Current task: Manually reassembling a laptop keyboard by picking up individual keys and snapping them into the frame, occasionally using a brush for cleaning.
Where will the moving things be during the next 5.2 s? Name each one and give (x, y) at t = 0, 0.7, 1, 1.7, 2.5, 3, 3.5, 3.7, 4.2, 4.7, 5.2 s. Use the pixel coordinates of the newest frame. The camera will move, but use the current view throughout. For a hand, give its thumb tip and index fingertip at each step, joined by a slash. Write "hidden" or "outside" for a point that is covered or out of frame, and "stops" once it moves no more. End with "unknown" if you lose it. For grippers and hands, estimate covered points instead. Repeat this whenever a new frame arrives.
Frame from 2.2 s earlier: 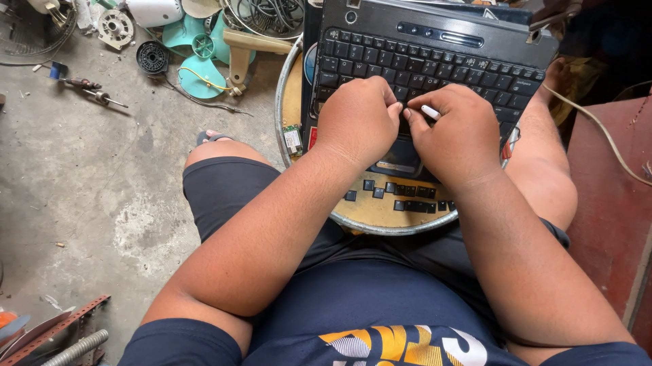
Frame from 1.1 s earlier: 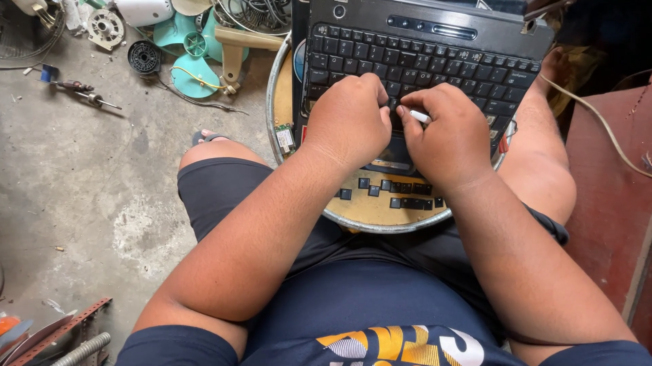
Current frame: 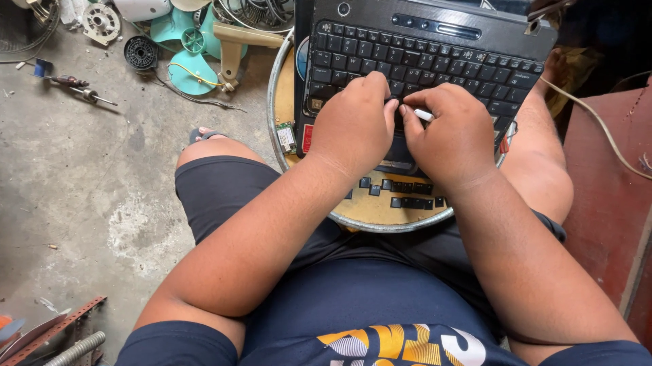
small white-handled brush: (424, 115) (419, 115) (420, 112) (418, 112) (401, 131) (413, 130) (410, 126) (410, 125) (416, 114) (403, 125) (404, 126)
right hand: (413, 105)/(410, 101) (407, 104)/(407, 100) (407, 105)/(406, 100) (410, 105)/(404, 96) (398, 108)/(400, 103) (402, 111)/(402, 99) (400, 107)/(400, 103) (400, 106)/(400, 103) (405, 105)/(408, 99) (400, 108)/(403, 105) (399, 111)/(403, 104)

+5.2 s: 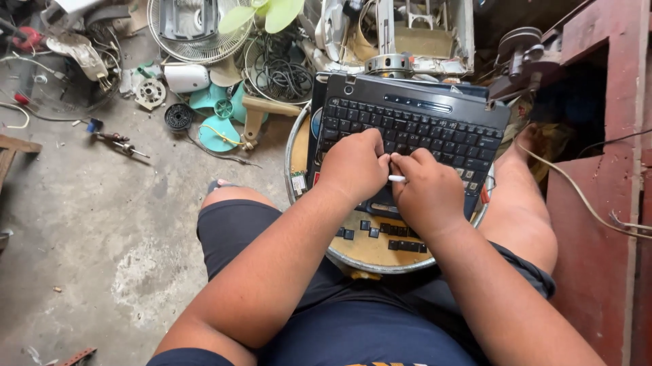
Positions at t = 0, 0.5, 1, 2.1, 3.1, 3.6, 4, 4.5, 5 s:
small white-handled brush: (397, 179) (402, 188) (419, 211) (470, 225) (459, 232) (462, 237) (462, 246) (451, 258) (456, 263)
black keycap: hidden hidden hidden hidden hidden hidden (376, 207) (384, 218) (388, 243)
left hand: (382, 158)/(377, 157) (381, 171)/(384, 154) (378, 165)/(386, 143) (366, 173)/(377, 137) (364, 211)/(363, 200) (362, 215)/(359, 207) (374, 217)/(376, 205) (375, 228)/(381, 214) (378, 248)/(386, 241)
right hand: (393, 167)/(396, 162) (392, 182)/(397, 156) (399, 197)/(402, 174) (483, 212)/(453, 194) (439, 221)/(455, 234) (444, 226)/(457, 239) (438, 237)/(454, 243) (428, 250)/(446, 251) (436, 259)/(446, 255)

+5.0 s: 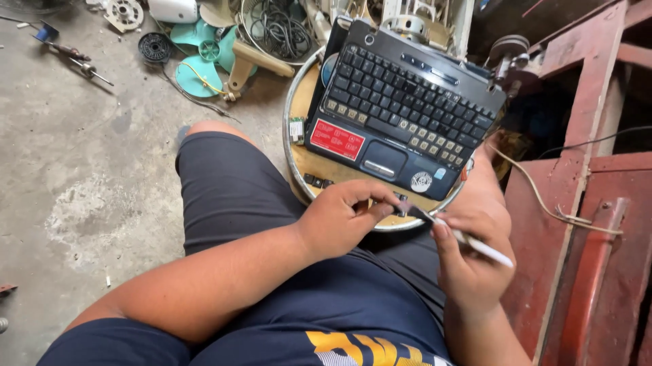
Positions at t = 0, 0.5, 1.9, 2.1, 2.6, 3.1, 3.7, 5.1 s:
small white-handled brush: (456, 234) (455, 238) (424, 254) (437, 240) (443, 241) (444, 228) (453, 230) (487, 262)
black keycap: (395, 207) (399, 210) (391, 206) (393, 202) (387, 200) (363, 194) (366, 192) (385, 198)
left hand: (385, 211)/(394, 206) (387, 216)/(400, 206) (383, 204)/(390, 204) (385, 206)/(392, 206) (381, 202)/(386, 203) (356, 196)/(359, 194) (355, 197)/(360, 192) (377, 201)/(383, 194)
right hand: (437, 229)/(448, 226) (430, 233)/(441, 229) (402, 250)/(409, 236) (414, 240)/(423, 229) (417, 243)/(424, 229) (424, 230)/(432, 216) (421, 232)/(434, 218) (562, 348)/(528, 360)

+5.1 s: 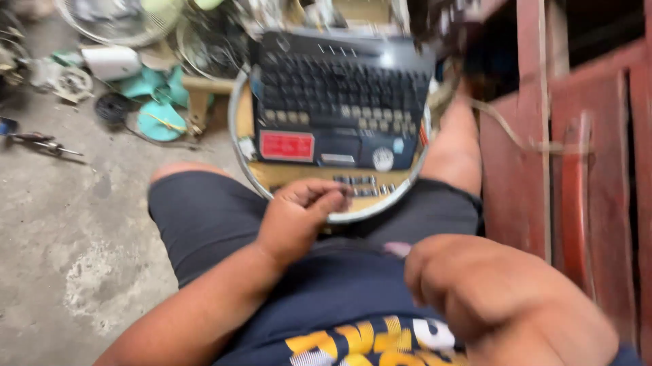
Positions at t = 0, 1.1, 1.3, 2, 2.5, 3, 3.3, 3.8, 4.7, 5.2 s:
small white-handled brush: (401, 250) (399, 216) (399, 226) (381, 244) (379, 247) (387, 241) (397, 236) (396, 242) (379, 234) (385, 238)
black keycap: (345, 193) (350, 189) (350, 191) (348, 193) (348, 196) (351, 198) (353, 201) (352, 200) (329, 192) (329, 195)
left hand: (337, 198)/(343, 189) (339, 199)/(354, 185) (341, 200)/(353, 186) (340, 201)/(351, 190) (342, 205)/(352, 195) (343, 205)/(353, 197) (346, 206)/(356, 201) (345, 207)/(353, 201) (321, 197)/(327, 185) (321, 200)/(327, 191)
right hand: (467, 325)/(459, 337) (400, 226)/(392, 230) (396, 237)/(391, 240) (374, 244)/(377, 227) (373, 247)/(374, 234) (375, 248)/(377, 235) (392, 239)/(399, 230) (386, 246)/(385, 239) (375, 236)/(367, 238) (383, 236)/(373, 241)

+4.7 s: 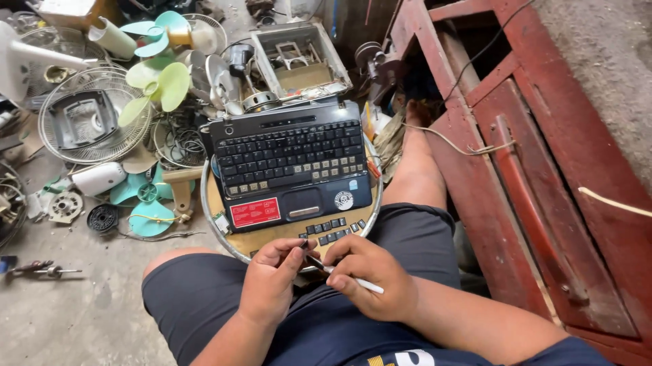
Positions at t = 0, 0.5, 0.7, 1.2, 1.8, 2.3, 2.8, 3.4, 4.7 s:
small white-handled brush: (342, 276) (348, 278) (350, 270) (352, 272) (352, 258) (357, 256) (362, 246) (373, 237) (368, 259)
black keycap: (305, 247) (305, 250) (308, 254) (307, 246) (313, 244) (314, 244) (319, 248) (328, 259) (315, 280)
left hand: (298, 253)/(302, 242) (299, 256)/(303, 246) (304, 262)/(301, 251) (306, 257)/(304, 240) (310, 256)/(309, 250) (312, 256)/(310, 246) (317, 260)/(314, 249) (322, 268)/(322, 259) (309, 293)/(308, 287)
right hand: (338, 278)/(334, 282) (344, 277)/(340, 284) (347, 277)/(341, 280) (343, 272)/(344, 276) (346, 260)/(346, 263) (353, 255)/(353, 261) (359, 251)/(363, 252) (367, 248)/(372, 231) (362, 284)/(359, 267)

